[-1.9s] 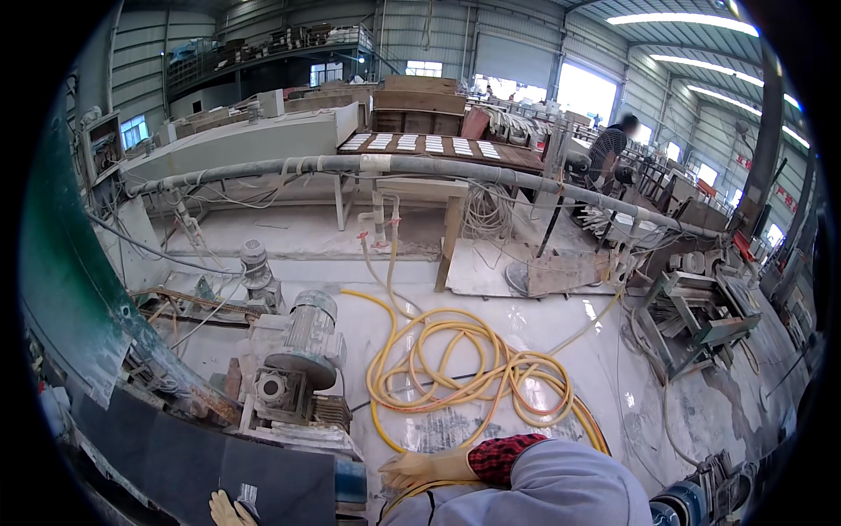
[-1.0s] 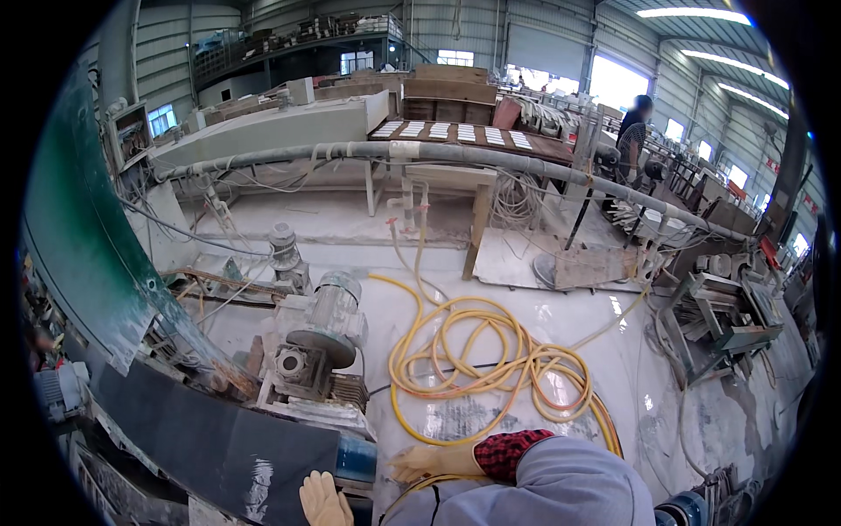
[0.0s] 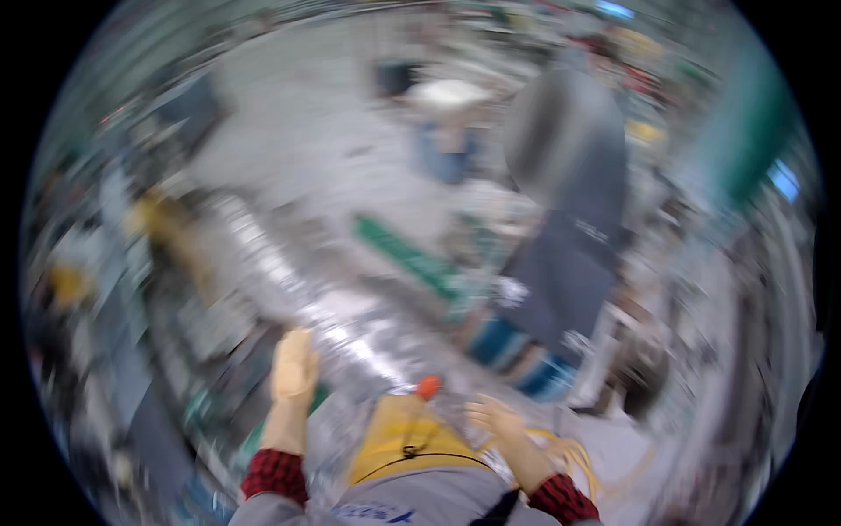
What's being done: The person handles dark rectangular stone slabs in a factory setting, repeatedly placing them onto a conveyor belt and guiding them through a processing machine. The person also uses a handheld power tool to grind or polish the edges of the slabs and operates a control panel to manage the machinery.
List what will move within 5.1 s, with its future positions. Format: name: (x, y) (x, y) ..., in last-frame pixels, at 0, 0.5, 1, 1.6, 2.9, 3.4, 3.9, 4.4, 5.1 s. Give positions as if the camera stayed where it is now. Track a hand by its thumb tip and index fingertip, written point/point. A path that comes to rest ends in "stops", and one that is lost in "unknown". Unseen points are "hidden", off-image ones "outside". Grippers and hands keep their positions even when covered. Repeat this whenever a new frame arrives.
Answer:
left hand: (313, 358)/(308, 336) (242, 515)/(221, 508) (194, 471)/(175, 460) (162, 408)/(150, 403) (175, 498)/(162, 493) (169, 493)/(157, 489) (171, 498)/(160, 492) (173, 500)/(161, 495) (176, 505)/(163, 500)
right hand: (485, 402)/(475, 397) (408, 448)/(404, 444) (299, 472)/(301, 466) (372, 489)/(372, 483) (298, 456)/(300, 452) (291, 465)/(292, 458) (291, 469)/(291, 462) (221, 479)/(242, 489) (174, 508)/(194, 518)

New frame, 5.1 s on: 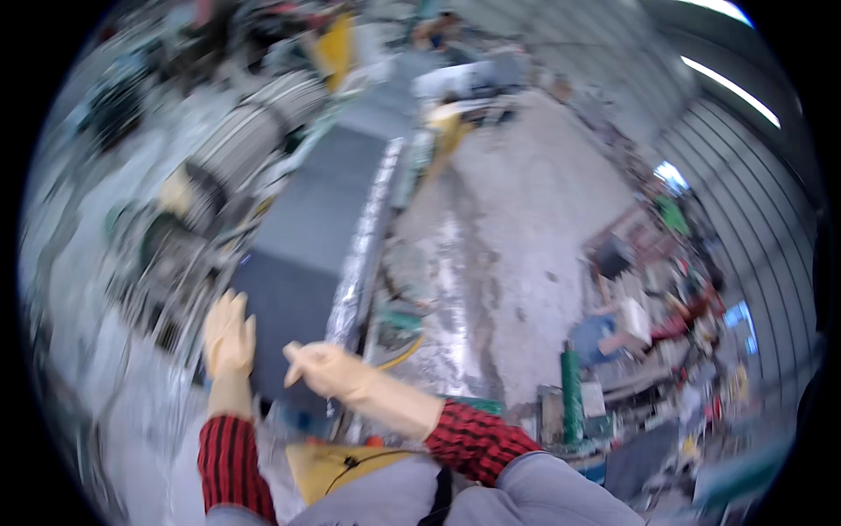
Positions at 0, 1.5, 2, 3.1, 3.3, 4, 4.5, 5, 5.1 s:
dark rectangular stone slab: (286, 326) (290, 350) (288, 353) (274, 358) (277, 365) (354, 381) (566, 415) (596, 494) (597, 495)
left hand: (242, 323)/(233, 299) (254, 297)/(248, 271) (250, 305)/(245, 279) (218, 346)/(202, 334) (219, 345)/(203, 337) (237, 350)/(240, 345) (550, 339)/(537, 335) (613, 442)/(605, 426) (600, 457)/(587, 451)
right hand: (286, 352)/(292, 384) (299, 433)/(312, 431) (297, 437)/(311, 433) (322, 406)/(327, 395) (320, 412)/(322, 401) (338, 412)/(331, 401) (546, 450)/(547, 437) (568, 504)/(574, 502) (569, 507)/(573, 507)

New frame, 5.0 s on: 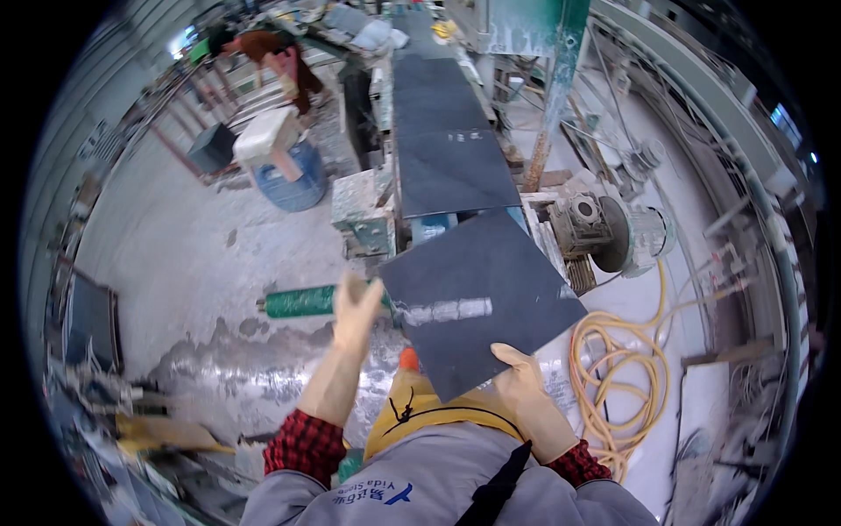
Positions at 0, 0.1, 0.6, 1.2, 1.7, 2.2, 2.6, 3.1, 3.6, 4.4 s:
dark rectangular stone slab: (480, 302) (481, 293) (464, 266) (465, 261) (466, 257) (469, 268) (457, 198) stops
left hand: (381, 287)/(361, 278) (409, 301)/(405, 297) (417, 290)/(413, 278) (412, 291)/(408, 275) (411, 281)/(407, 267) (397, 218)/(404, 216) (395, 1)/outside outside stops
right hand: (488, 360)/(487, 345) (493, 356)/(496, 341) (482, 350)/(496, 329) (464, 335)/(470, 325) (468, 336)/(473, 325) (483, 334)/(486, 328) (464, 328)/(468, 326) (455, 346)/(456, 346) (428, 348)/(453, 346) (454, 341)/(458, 342)

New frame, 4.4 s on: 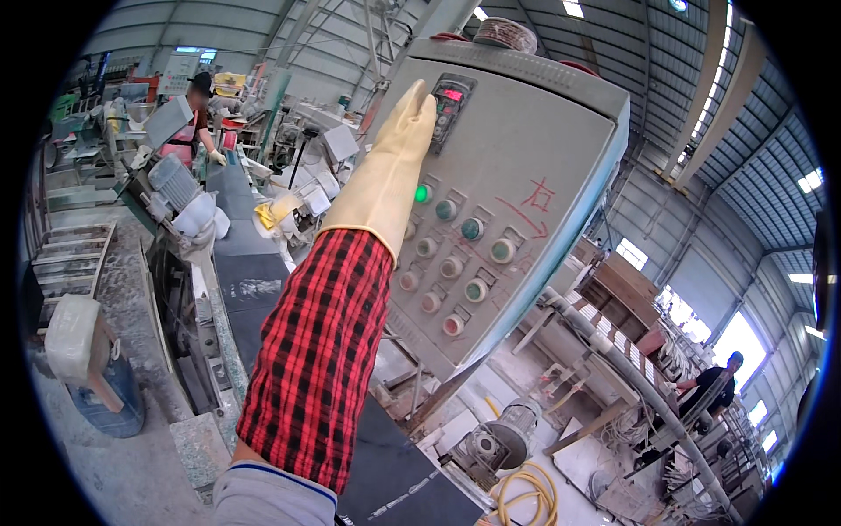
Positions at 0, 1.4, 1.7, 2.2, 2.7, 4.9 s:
left hand: (421, 81)/(412, 69) (399, 98)/(395, 84) (382, 103)/(386, 91) (411, 79)/(406, 68) (361, 121)/(357, 109) unknown

